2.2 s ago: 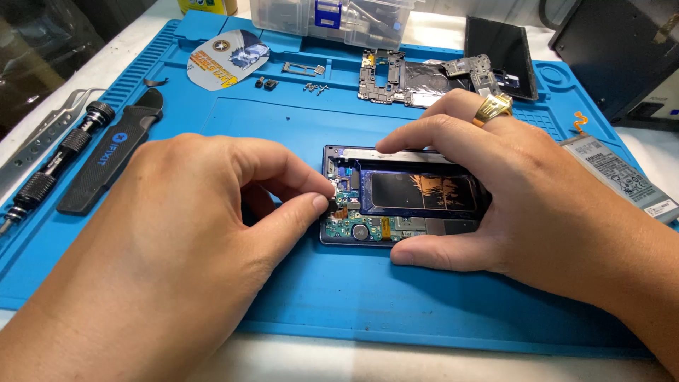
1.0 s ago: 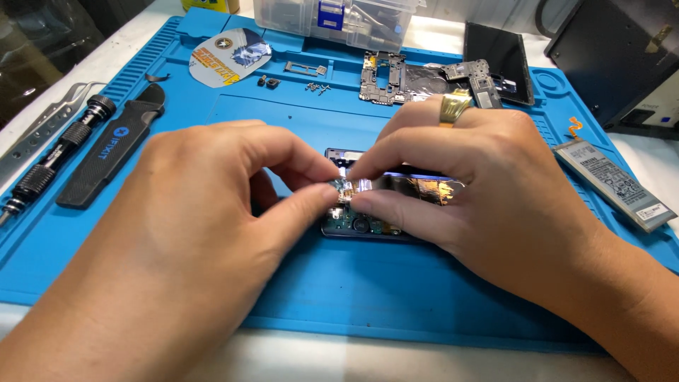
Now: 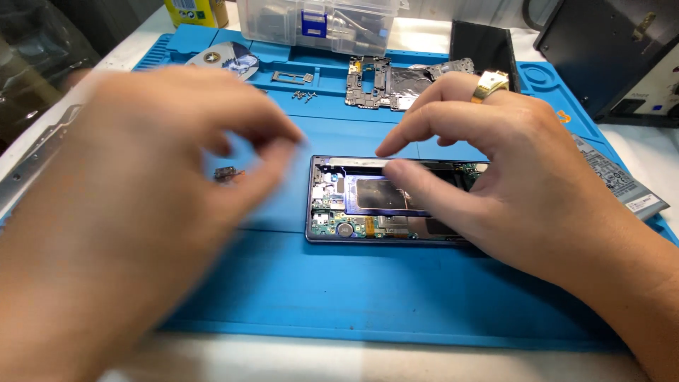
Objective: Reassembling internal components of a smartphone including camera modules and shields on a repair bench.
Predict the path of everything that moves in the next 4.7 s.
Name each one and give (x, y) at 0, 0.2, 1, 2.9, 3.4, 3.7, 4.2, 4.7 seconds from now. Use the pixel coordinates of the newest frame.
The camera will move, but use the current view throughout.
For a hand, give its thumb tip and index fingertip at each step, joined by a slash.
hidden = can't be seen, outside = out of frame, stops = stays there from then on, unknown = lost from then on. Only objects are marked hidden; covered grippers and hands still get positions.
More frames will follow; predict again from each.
opened smartphone chassis: (405, 202) (405, 202) (404, 211) (406, 179) (409, 180) (413, 185) (412, 192) (412, 192)
black headphone jack with orange flex: (227, 174) (227, 174) (226, 105) (223, 107) hidden hidden hidden hidden
small camera module with gold flex: (252, 89) (252, 89) (252, 89) (252, 89) (257, 89) (280, 98) (352, 128) (350, 145)
left hand: (286, 184)/(296, 194) (204, 155)/(215, 158) (205, 88)/(193, 82) unknown
right hand: (398, 171)/(390, 160) (372, 258)/(362, 157) (384, 270)/(349, 177) (420, 189)/(377, 114) (393, 225)/(351, 124) (400, 230)/(357, 133) (369, 143)/(370, 87) (370, 173)/(373, 155)

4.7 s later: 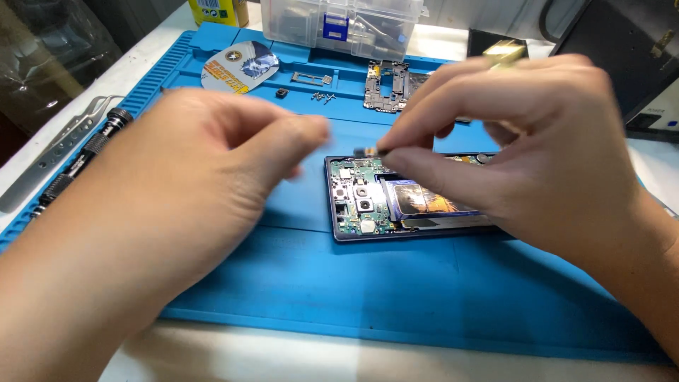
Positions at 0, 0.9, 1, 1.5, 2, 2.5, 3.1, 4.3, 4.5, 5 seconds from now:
small camera module with gold flex: (371, 152) (354, 220) (355, 220) (345, 224) (347, 219) (351, 224) (348, 217) hidden hidden (348, 235)
small black camera module: (281, 93) (281, 93) (281, 93) (281, 93) (281, 93) (281, 93) (281, 93) (402, 190) (409, 193) (353, 215)
left hand: (324, 125)/(312, 175) (267, 146)/(280, 141) (268, 144)/(281, 141) (271, 145)/(283, 149) (271, 143)/(288, 144) (275, 141)/(289, 144) (275, 137)/(289, 138) (383, 167)/(342, 244) (387, 161)/(358, 245) (261, 124)/(278, 136)
right hand: (387, 179)/(392, 162) (372, 231)/(374, 238) (372, 231)/(373, 239) (367, 230)/(366, 235) (401, 257)/(377, 220) (403, 252)/(370, 235) (405, 239)/(363, 229) (408, 192)/(402, 140) (403, 201)/(399, 165) (375, 225)/(376, 220)

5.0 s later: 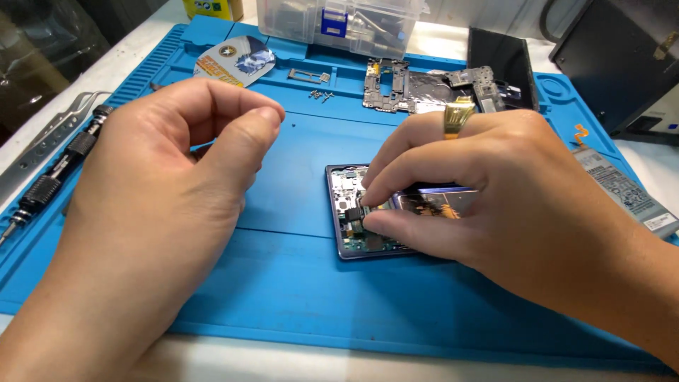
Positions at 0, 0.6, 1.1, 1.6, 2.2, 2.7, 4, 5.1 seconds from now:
small black camera module: (356, 213) (353, 222) (351, 225) (348, 229) (349, 222) stops
black precision screwdriver: (60, 168) (60, 168) (60, 168) (60, 168) (60, 168) hidden hidden (325, 93)
left hand: (265, 120)/(282, 132) (275, 119)/(287, 131) (269, 122)/(286, 132) (274, 125)/(289, 138) (283, 128)/(296, 138) (263, 108)/(272, 109) (73, 75)/(88, 78) (345, 89)/(276, 16)
right hand: (379, 224)/(380, 219) (372, 239)/(375, 228) (399, 254)/(379, 231) (396, 244)/(364, 236) (413, 236)/(385, 191) (528, 86)/(509, 70) (442, 177)/(421, 169) (430, 190)/(413, 154)

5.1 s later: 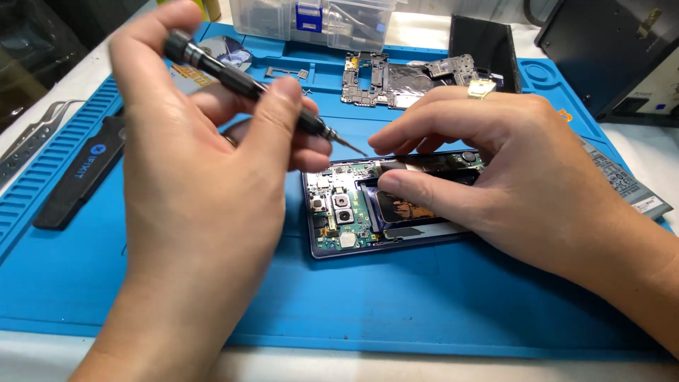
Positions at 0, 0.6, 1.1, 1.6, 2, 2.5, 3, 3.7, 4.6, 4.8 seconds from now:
black precision screwdriver: (255, 90) (279, 105) (282, 98) (261, 63) (245, 30) (179, 22) (134, 156) hidden hidden hidden
L-shaped loudspeaker shield: (459, 68) (459, 68) (459, 68) (459, 68) (459, 68) (459, 68) (459, 68) (502, 54) (382, 154) (335, 158)
left hand: (287, 85)/(200, 12) (315, 104)/(238, 27) (315, 120)/(261, 68) (291, 72)/(278, 66) outside/(243, 21) outside (143, 161)/(124, 153) (167, 133)/(149, 122) (320, 188)/(298, 162) (290, 221)/(263, 191)
right hand: (395, 185)/(375, 148) (387, 192)/(385, 186) (388, 191)/(389, 189) (394, 187)/(381, 151) (426, 133)/(409, 118) (498, 79)/(492, 61) (500, 110)/(480, 40) (525, 75)/(505, 12) (437, 149)/(383, 57) (496, 245)/(443, 128)

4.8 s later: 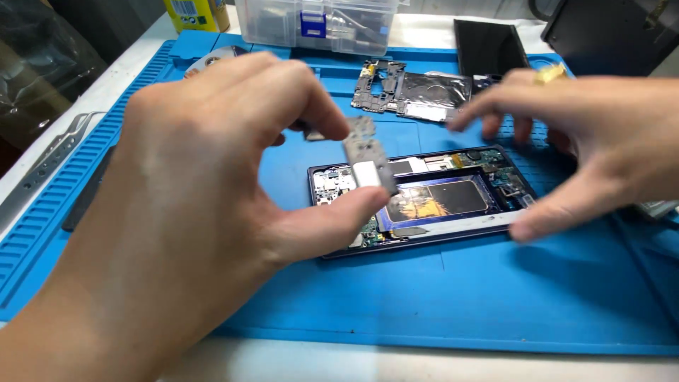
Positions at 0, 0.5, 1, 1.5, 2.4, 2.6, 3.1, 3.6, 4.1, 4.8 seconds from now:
opened smartphone chassis: (421, 202) (344, 208) (395, 208) stops
L-shaped loudspeaker shield: (361, 151) (392, 190) (441, 199) (446, 201) (449, 203) (440, 197) (441, 190) (442, 188) (444, 196) (445, 193)
left hand: (313, 214)/(289, 186) (384, 241)/(360, 198) (438, 244)/(422, 190) (451, 237)/(434, 196) (453, 234)/(448, 200) (453, 237)/(434, 199) (411, 183)/(430, 168) (402, 179)/(415, 176) (403, 181)/(421, 180) (412, 184)/(415, 179)
right hand: (512, 239)/(456, 127) (456, 258)/(414, 153) (482, 213)/(438, 167) (475, 204)/(441, 169) (463, 190)/(446, 180) (458, 194)/(446, 184) (451, 200)/(444, 182) (449, 200)/(436, 177) (450, 172)/(451, 185) (445, 202)/(449, 189)

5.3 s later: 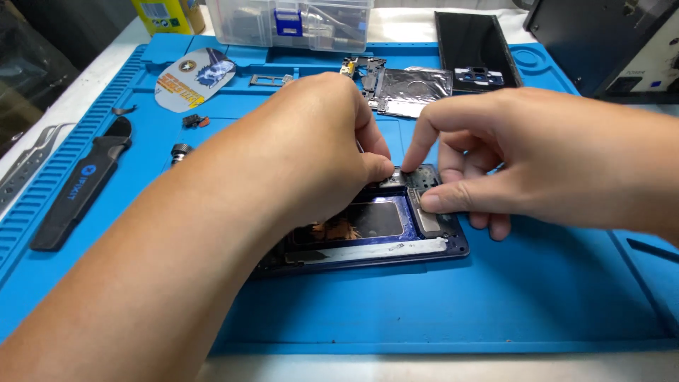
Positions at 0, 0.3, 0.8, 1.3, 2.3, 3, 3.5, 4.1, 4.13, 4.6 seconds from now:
black precision screwdriver: (180, 155) (180, 155) (170, 119) (158, 79) (276, 93) (283, 102) (283, 94) (362, 60) (360, 59) (365, 64)
L-shaped loudspeaker shield: (423, 189) (427, 187) (423, 193) (426, 194) (415, 197) (419, 197) (419, 196) (415, 198) stops
tiny screw: hidden hidden hidden hidden (364, 163) (365, 174) stops
left hand: (383, 171)/(381, 174) (382, 178)/(375, 174) (297, 155)/(302, 144) (149, 45)/(147, 60) (301, 84)/(234, 26) (306, 90)/(244, 27) (310, 87)/(255, 14) (330, 83)/outside (328, 78)/outside (349, 51)/outside
right hand: (432, 208)/(420, 188) (443, 207)/(432, 190) (440, 209)/(421, 205) (440, 205)/(421, 201) (425, 216)/(405, 211) (428, 217)/(405, 209) (428, 215)/(411, 210) (430, 216)/(385, 204) (430, 216)/(382, 202) (426, 207)/(374, 195)

